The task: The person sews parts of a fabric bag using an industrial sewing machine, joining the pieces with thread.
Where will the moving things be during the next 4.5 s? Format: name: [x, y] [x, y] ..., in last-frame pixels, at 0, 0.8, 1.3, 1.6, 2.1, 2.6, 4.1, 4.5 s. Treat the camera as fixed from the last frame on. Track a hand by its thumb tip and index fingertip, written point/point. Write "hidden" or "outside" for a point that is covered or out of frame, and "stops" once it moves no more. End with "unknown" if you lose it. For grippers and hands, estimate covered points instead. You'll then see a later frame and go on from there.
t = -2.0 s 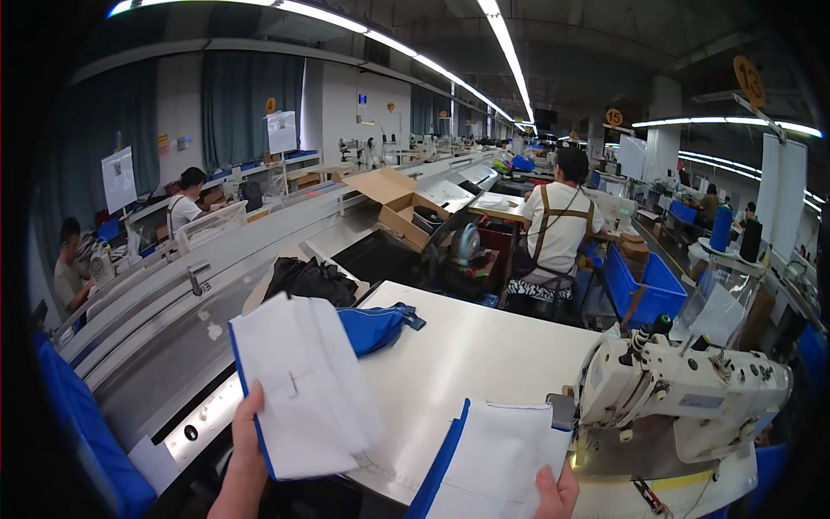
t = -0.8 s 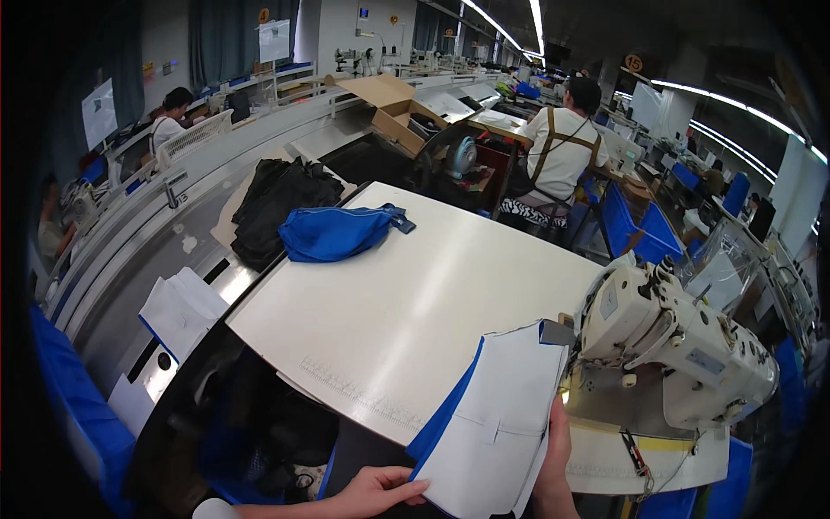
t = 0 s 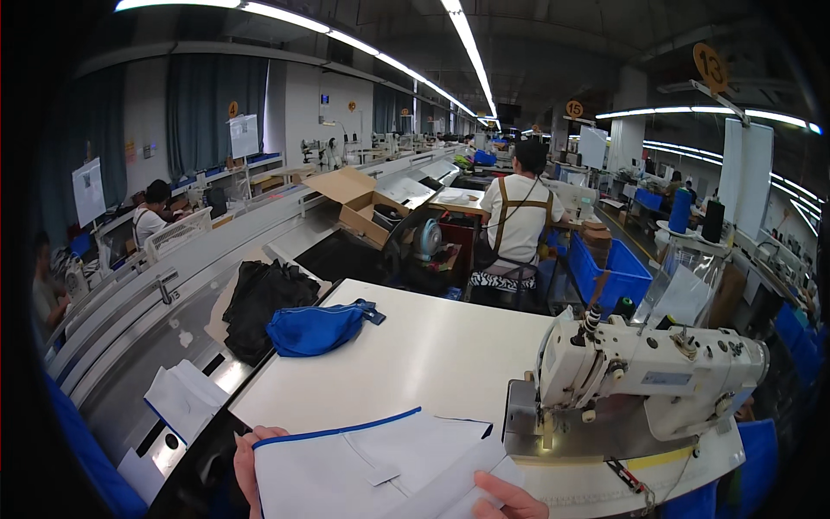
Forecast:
blue and white inside-out fabric bag: [376, 474] [427, 449] [449, 460] [427, 468] [404, 494] outside outside outside
left hand: [248, 447]/[276, 450] [339, 460]/[363, 451] [340, 448]/[424, 428] [371, 475]/[422, 444] [352, 516]/[402, 474] [419, 516]/[422, 468] outside outside
right hand: [481, 502]/[484, 469] outside/[481, 493] [475, 503]/[519, 434] [472, 487]/[503, 422] [463, 484]/[439, 483] outside/[444, 514] outside outside

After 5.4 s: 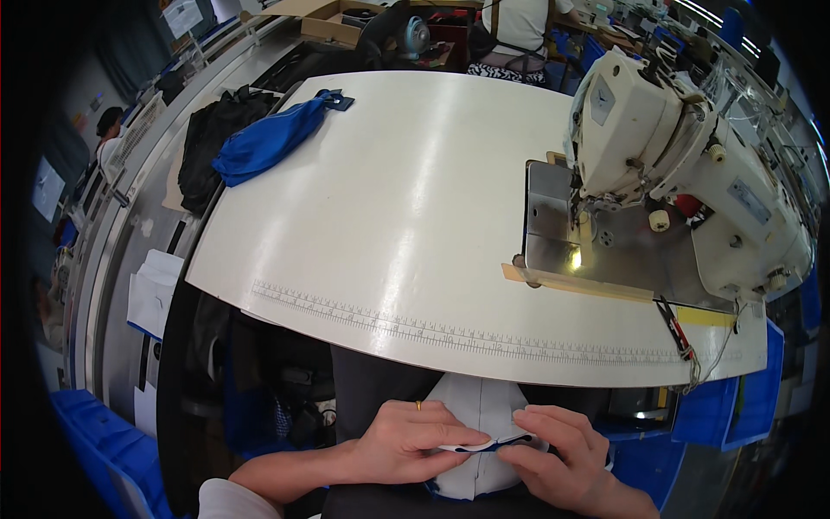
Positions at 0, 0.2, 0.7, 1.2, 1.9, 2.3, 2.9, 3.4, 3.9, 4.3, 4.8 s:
blue and white inside-out fabric bag: [476, 439] [476, 438] [478, 437] [478, 437] [245, 388] [476, 244] [483, 226] [485, 192] [472, 194] stops
left hand: [464, 451]/[487, 434] [464, 452]/[488, 435] [468, 452]/[489, 434] [471, 448]/[488, 432] [236, 309]/[248, 282] [543, 226]/[547, 222] [553, 220]/[579, 191] [554, 258]/[572, 240] [552, 259]/[569, 235] stops
right hand: [513, 449]/[508, 450] [510, 448]/[513, 446] [506, 456]/[497, 431] [510, 452]/[500, 432] [324, 363]/[329, 364] [550, 270]/[527, 287] [561, 264]/[551, 282] [564, 252]/[550, 280] [565, 279]/[558, 303] [564, 271]/[560, 309] [565, 270]/[560, 304]

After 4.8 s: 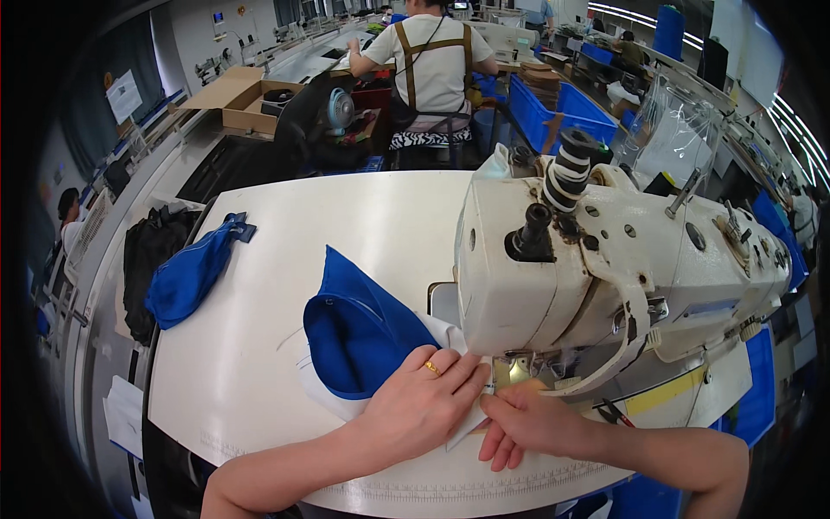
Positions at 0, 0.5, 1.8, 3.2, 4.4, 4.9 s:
blue and white inside-out fabric bag: [370, 337] [378, 346] [403, 415] [374, 380] [374, 317] [378, 312]
left hand: [463, 400]/[482, 366] [462, 416]/[484, 391] [480, 388]/[458, 384] [463, 411]/[480, 396] [459, 397]/[479, 366] [471, 406]/[472, 385]
right hand: [482, 403]/[485, 431] [513, 406]/[525, 406] [514, 414]/[508, 401] [512, 422]/[509, 414] [520, 403]/[498, 381] [524, 396]/[499, 380]

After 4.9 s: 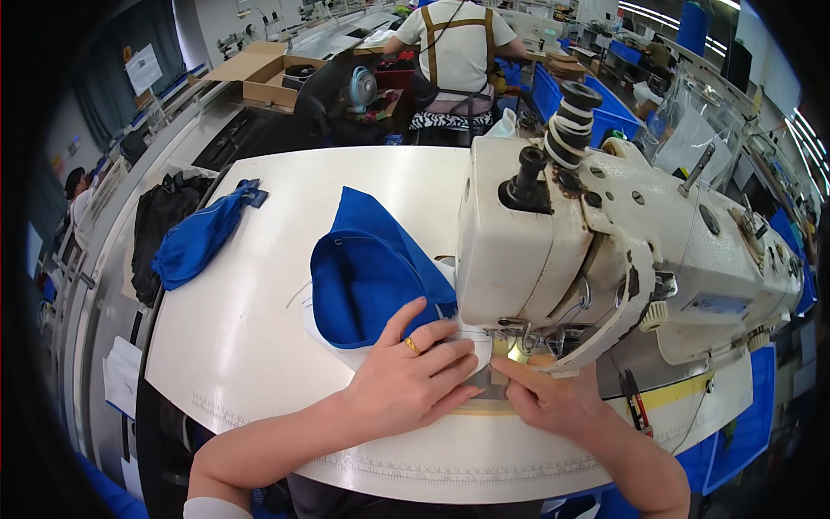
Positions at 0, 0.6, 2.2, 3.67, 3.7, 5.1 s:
blue and white inside-out fabric bag: [383, 280] [379, 279] [387, 260] [325, 468] [325, 469] [339, 489]
left hand: [469, 385]/[472, 362] [467, 381]/[473, 369] [467, 358]/[472, 346] [332, 417]/[321, 356] [334, 415]/[325, 352] [355, 438]/[364, 425]
right hand: [524, 381]/[500, 361] [517, 383]/[495, 363] [524, 378]/[502, 360] [395, 414]/[349, 376] [393, 415]/[353, 381] [372, 431]/[377, 405]

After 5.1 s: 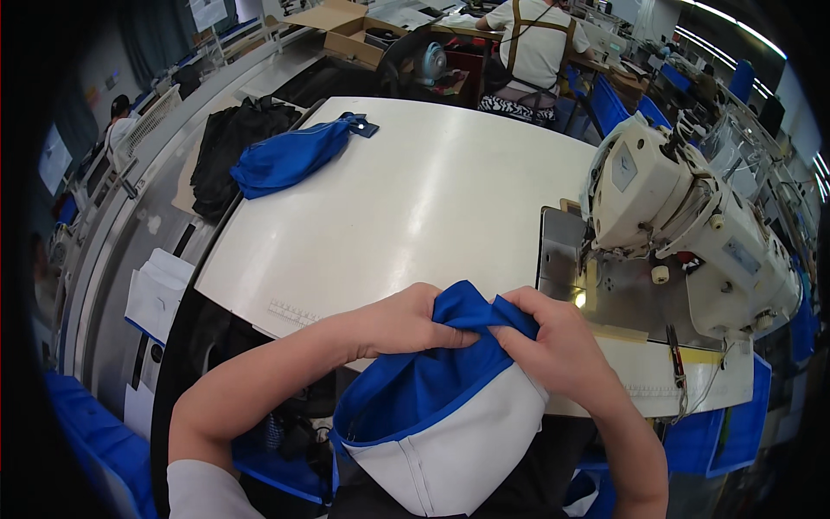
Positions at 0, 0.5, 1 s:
blue and white inside-out fabric bag: [444, 402] [443, 409] [445, 305]
left hand: [475, 345]/[475, 337] [465, 352]/[469, 349] [392, 271]/[400, 269]
right hand: [501, 332]/[502, 311] [503, 340]/[495, 316] [534, 390]/[532, 300]

